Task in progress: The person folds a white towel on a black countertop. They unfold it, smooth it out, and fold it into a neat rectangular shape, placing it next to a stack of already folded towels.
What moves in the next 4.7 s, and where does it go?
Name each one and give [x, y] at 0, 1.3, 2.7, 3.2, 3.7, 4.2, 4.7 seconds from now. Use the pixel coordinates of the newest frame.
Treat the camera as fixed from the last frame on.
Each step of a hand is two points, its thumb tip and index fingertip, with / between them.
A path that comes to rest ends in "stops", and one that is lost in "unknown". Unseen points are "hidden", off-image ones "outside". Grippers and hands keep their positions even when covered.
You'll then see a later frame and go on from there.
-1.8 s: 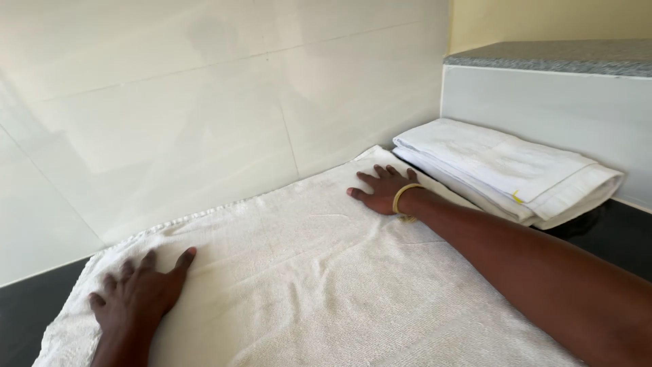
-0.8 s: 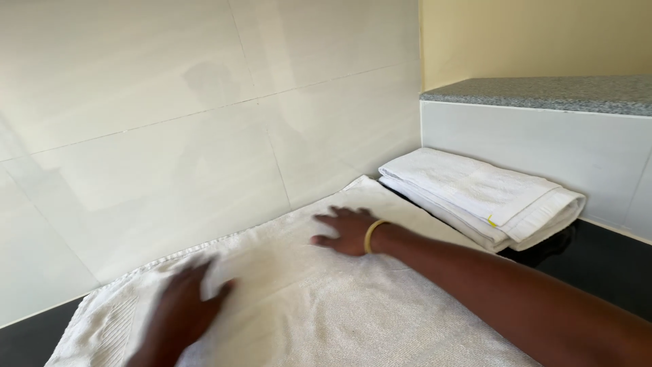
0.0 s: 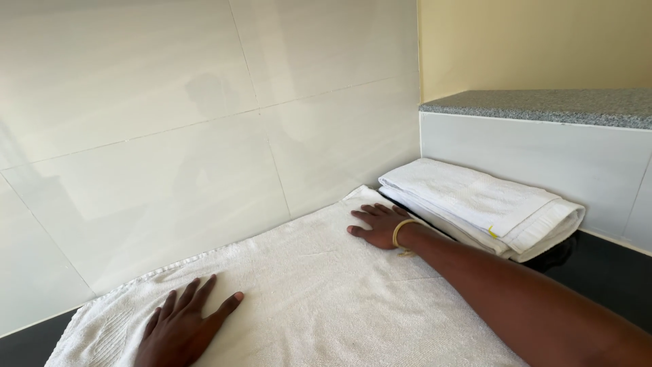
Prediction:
white towel: [311, 321] [311, 321] [311, 321] [311, 321] [298, 302] [296, 295] [289, 281]
left hand: [237, 300]/[213, 277] [239, 292]/[209, 273] [235, 288]/[207, 271] [228, 289]/[202, 275] [144, 296]/[116, 300] [126, 312]/[102, 324] [108, 304]/[91, 293]
right hand: [348, 230]/[353, 211] [314, 253]/[311, 233] [318, 242]/[323, 222] [335, 227]/[338, 212] [353, 209]/[360, 201] [366, 202]/[379, 206] [364, 179]/[364, 182]

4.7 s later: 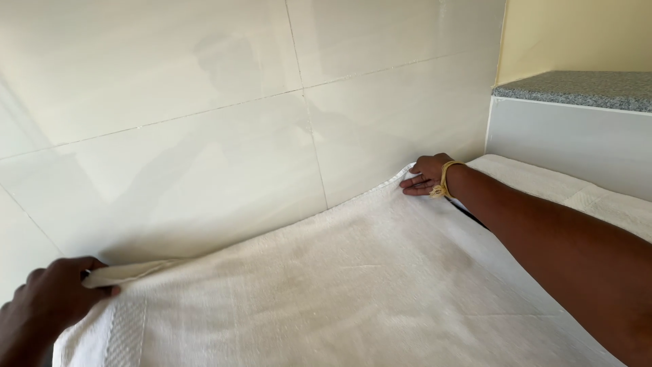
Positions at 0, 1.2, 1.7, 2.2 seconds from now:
white towel: [331, 306] [351, 360] [353, 364] outside
right hand: [411, 169]/[410, 172] [464, 257]/[453, 239] [447, 259]/[444, 238] [442, 255]/[459, 234]

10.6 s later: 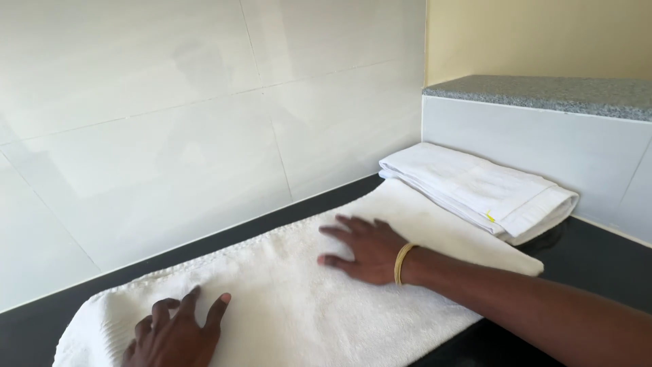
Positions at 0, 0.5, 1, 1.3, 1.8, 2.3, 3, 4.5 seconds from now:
left hand: [219, 301]/[188, 301] [75, 334]/[11, 347] unknown
right hand: [327, 249]/[331, 219] [360, 226]/[366, 202] [355, 223]/[362, 199] [333, 243]/[336, 209] [334, 270]/[332, 236] [363, 244]/[367, 213] [337, 305]/[325, 259] [359, 226]/[358, 204]

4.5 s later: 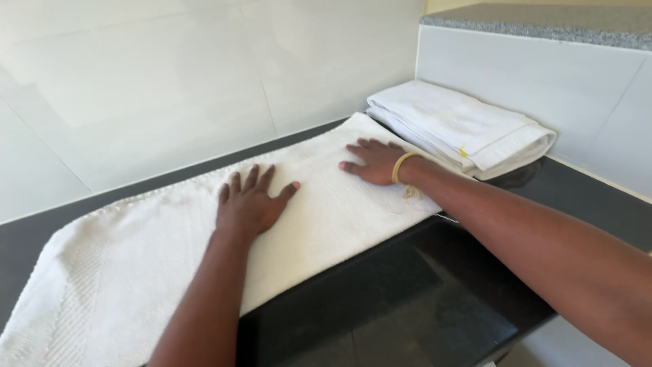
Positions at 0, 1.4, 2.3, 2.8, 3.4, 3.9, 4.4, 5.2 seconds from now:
left hand: [297, 184]/[270, 165] [188, 205]/[146, 198] [250, 226]/[216, 203] [266, 227]/[238, 199] [259, 222]/[228, 199] [256, 222]/[227, 200] [255, 222]/[227, 200] [258, 234]/[225, 204]
right hand: [338, 165]/[342, 145] [337, 173]/[339, 150] [330, 179]/[333, 152] [284, 232]/[276, 196] [311, 198]/[317, 168] [320, 193]/[315, 167] [348, 165]/[356, 142] [371, 149]/[369, 117]

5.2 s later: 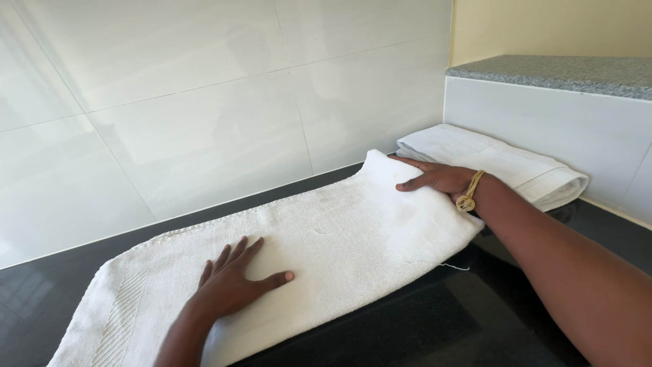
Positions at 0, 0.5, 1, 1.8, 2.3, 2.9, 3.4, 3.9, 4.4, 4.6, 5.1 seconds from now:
white towel: [285, 265] [291, 266] [310, 269] [383, 249] [407, 259] [351, 264] [336, 263] [328, 263] [329, 261] [326, 262] [320, 273]
left hand: [289, 274]/[256, 243] [297, 310]/[287, 231] [314, 307]/[304, 228] [420, 276]/[377, 202] [365, 154]/[371, 168] [344, 216]/[332, 207] [328, 218]/[302, 196] [341, 219]/[304, 201] [330, 195]/[290, 176] [326, 209]/[284, 193] [301, 230]/[254, 198]
right hand: [394, 193]/[390, 163] [407, 203]/[391, 182] [423, 165]/[405, 146] [454, 107]/[403, 120] [415, 119]/[358, 144] [361, 163]/[330, 187] [353, 161]/[335, 186] [401, 183]/[390, 176] [402, 191]/[395, 192] [393, 194]/[391, 194] [363, 193]/[369, 178]

